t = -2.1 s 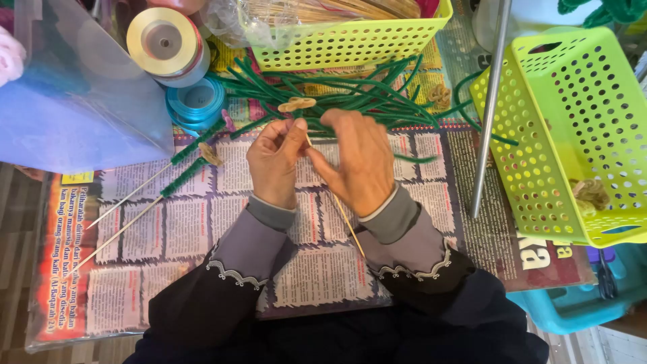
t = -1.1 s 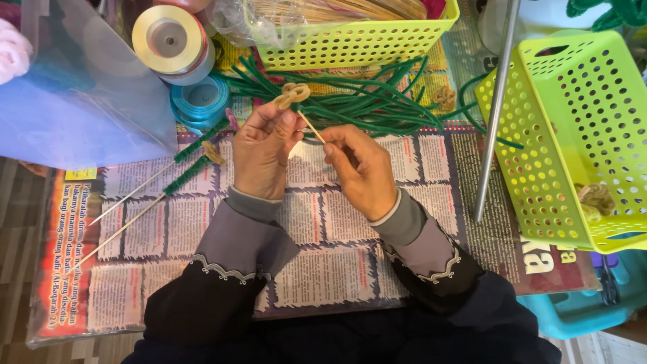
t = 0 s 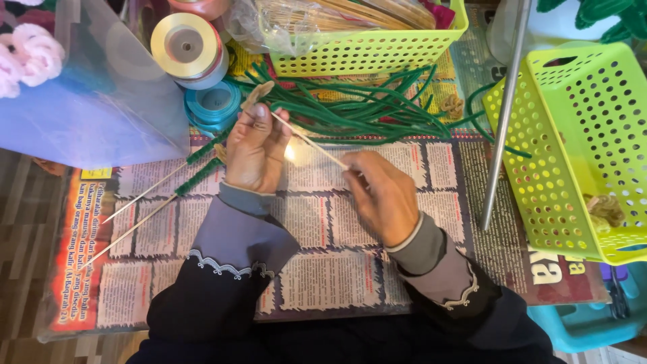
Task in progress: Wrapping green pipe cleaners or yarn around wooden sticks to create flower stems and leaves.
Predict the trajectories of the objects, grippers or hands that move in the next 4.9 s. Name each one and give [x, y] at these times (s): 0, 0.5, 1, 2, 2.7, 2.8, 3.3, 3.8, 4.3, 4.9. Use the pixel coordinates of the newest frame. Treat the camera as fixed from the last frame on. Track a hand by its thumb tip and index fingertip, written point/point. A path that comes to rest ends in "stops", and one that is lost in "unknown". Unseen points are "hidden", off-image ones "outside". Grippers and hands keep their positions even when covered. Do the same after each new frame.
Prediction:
wooden stick with tan flower head: [323, 153] [329, 155] [329, 168] [334, 175] [338, 169] [338, 168] [331, 180] [337, 203] [347, 197] [351, 181]
green pipe cleaner: [329, 126] [341, 145] [346, 190] [359, 208] [395, 154] [389, 139] [392, 173] [379, 212] [403, 216] [396, 212]
left hand: [261, 111]/[264, 89] [274, 119]/[279, 95] [273, 129]/[273, 126] [292, 132]/[293, 117] [295, 133]/[297, 133] [296, 134]/[295, 135] [304, 137]/[300, 135] [347, 162]/[344, 160] [353, 172]/[353, 165] [359, 171]/[358, 166]
right hand: [346, 174]/[345, 162] [356, 176]/[349, 167] [355, 183]/[347, 186] [354, 189]/[342, 193] [349, 180]/[344, 176] [352, 181]/[344, 177] [355, 177]/[344, 171] [363, 179]/[355, 171] [374, 172]/[371, 167] [376, 162]/[376, 165]

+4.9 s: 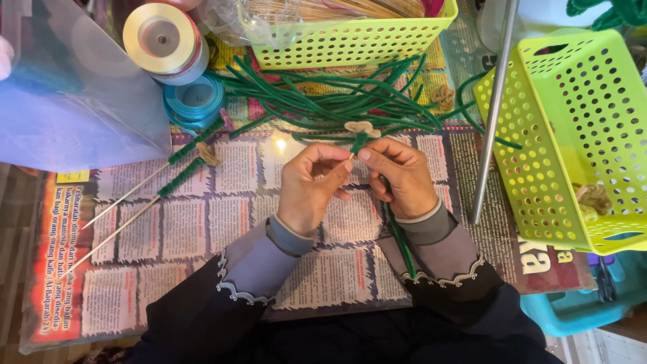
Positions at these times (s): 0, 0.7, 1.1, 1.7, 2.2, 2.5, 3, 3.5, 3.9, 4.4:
wooden stick with tan flower head: [342, 174] [340, 218] [348, 210] [360, 182] [352, 213] [346, 206] [345, 180] [358, 208] [347, 207] [340, 199]
green pipe cleaner: [388, 204] [400, 203] [398, 197] [417, 229] [418, 208] [421, 205] [401, 209] [417, 206] [419, 203] [414, 206]
left hand: [349, 164]/[348, 159] [347, 167]/[369, 176] [355, 176]/[365, 170] [365, 183]/[362, 181] [354, 178]/[365, 179] [354, 178]/[359, 179] [350, 172]/[349, 174] [355, 174]/[370, 179] [354, 179]/[361, 178] [349, 182]/[350, 180]
right hand: [367, 154]/[367, 157] [381, 152]/[374, 141] [380, 153]/[374, 149] [376, 162]/[369, 163] [376, 151]/[363, 155] [375, 159]/[371, 159] [366, 152]/[362, 152] [377, 147]/[371, 147] [374, 148]/[365, 155] [371, 159]/[366, 159]

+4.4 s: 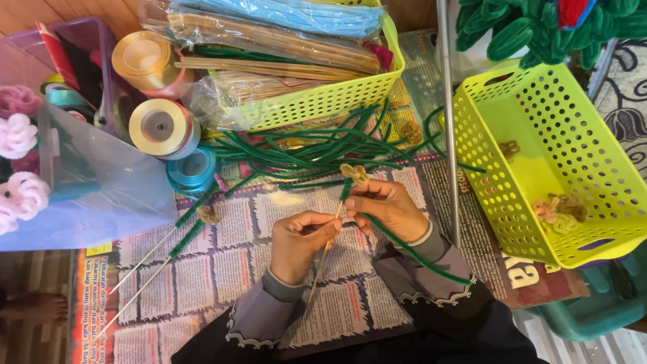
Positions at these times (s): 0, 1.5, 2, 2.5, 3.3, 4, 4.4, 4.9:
wooden stick with tan flower head: [330, 241] [330, 244] [342, 221] [339, 250] [335, 243] [342, 249] [337, 246] [343, 236]
green pipe cleaner: [397, 241] [386, 228] [378, 238] [385, 228] [384, 230] stops
left hand: [336, 225]/[337, 222] [334, 226]/[337, 222] [343, 228]/[339, 219] [338, 230]/[350, 225] [341, 234]/[338, 230] [339, 231]/[354, 228] [340, 229]/[344, 228] [347, 229]/[346, 220]

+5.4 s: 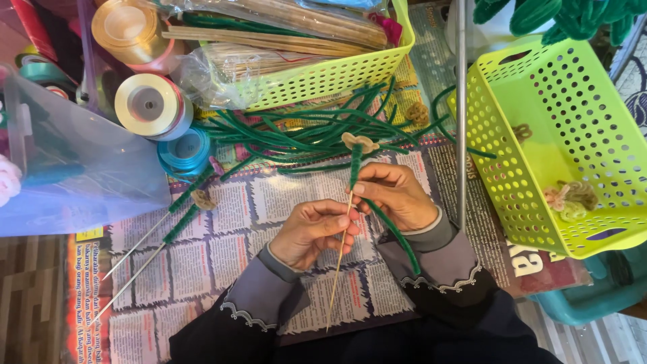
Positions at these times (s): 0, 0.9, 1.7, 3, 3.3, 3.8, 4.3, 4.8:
wooden stick with tan flower head: [344, 233] [345, 228] [347, 214] [319, 184] [321, 186] [318, 188] [318, 195] [317, 196]
green pipe cleaner: [378, 212] [379, 213] [378, 212] [319, 167] [321, 167] [320, 164] [329, 177] [328, 178]
left hand: [343, 218]/[354, 213] [343, 212]/[363, 215] [340, 207]/[342, 199] [295, 181]/[292, 173] [297, 185]/[302, 183] [298, 189]/[303, 172] [299, 193]/[307, 181] [299, 190]/[291, 168]
right hand: [362, 187]/[357, 187] [366, 188]/[362, 184] [356, 195]/[356, 196] [337, 192]/[332, 183] [339, 192]/[335, 184] [335, 194]/[331, 189] [335, 202]/[329, 202] [323, 210]/[324, 198]

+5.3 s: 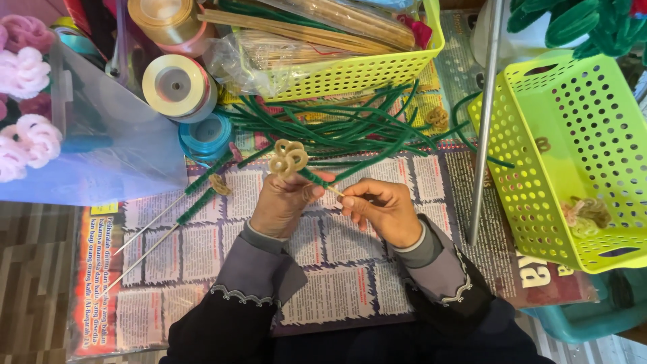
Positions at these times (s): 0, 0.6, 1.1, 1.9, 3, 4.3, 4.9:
wooden stick with tan flower head: [334, 191] [326, 194] [328, 190] [326, 182] [324, 190] [324, 185] [322, 178]
green pipe cleaner: [342, 176] [334, 186] [332, 176] [317, 169] [318, 180] [311, 173] [302, 169]
left hand: [319, 191]/[319, 184] [316, 183]/[313, 173] [313, 184]/[317, 173] [307, 173]/[310, 168] [310, 182]/[308, 173] [310, 176]/[306, 163] [307, 175]/[302, 160]
right hand: [350, 199]/[345, 202] [337, 207]/[333, 206] [344, 200]/[338, 202] [345, 196]/[344, 192] [345, 201]/[339, 201] [346, 200]/[339, 203] [349, 195]/[350, 190]

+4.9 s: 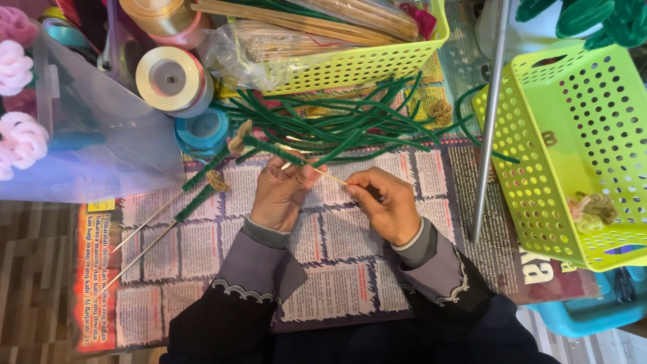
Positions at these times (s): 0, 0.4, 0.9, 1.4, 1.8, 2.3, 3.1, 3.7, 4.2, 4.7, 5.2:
wooden stick with tan flower head: [321, 172] [322, 176] [322, 177] [322, 175] [322, 177] [314, 180] [310, 186] [309, 174] [315, 180] [315, 176] [317, 182]
green pipe cleaner: [301, 163] [296, 161] [296, 160] [293, 153] [297, 155] [292, 156] [277, 162] [267, 156] [279, 153] [276, 161] [274, 164]
left hand: [306, 169]/[301, 154] [306, 174]/[304, 157] [311, 173]/[304, 158] [311, 174]/[310, 163] [314, 177]/[316, 169] [311, 179]/[309, 169] [312, 186]/[303, 169] [305, 173]/[299, 161] [315, 181]/[312, 166] [313, 181]/[315, 170] [311, 188]/[312, 176]
right hand: [349, 189]/[350, 184] [351, 191]/[347, 189] [342, 198]/[343, 195] [345, 197]/[343, 195] [347, 197]/[341, 200] [337, 206]/[335, 202] [344, 207]/[338, 212] [347, 194]/[344, 188] [349, 200]/[344, 201] [348, 195]/[347, 192] [351, 198]/[345, 199]

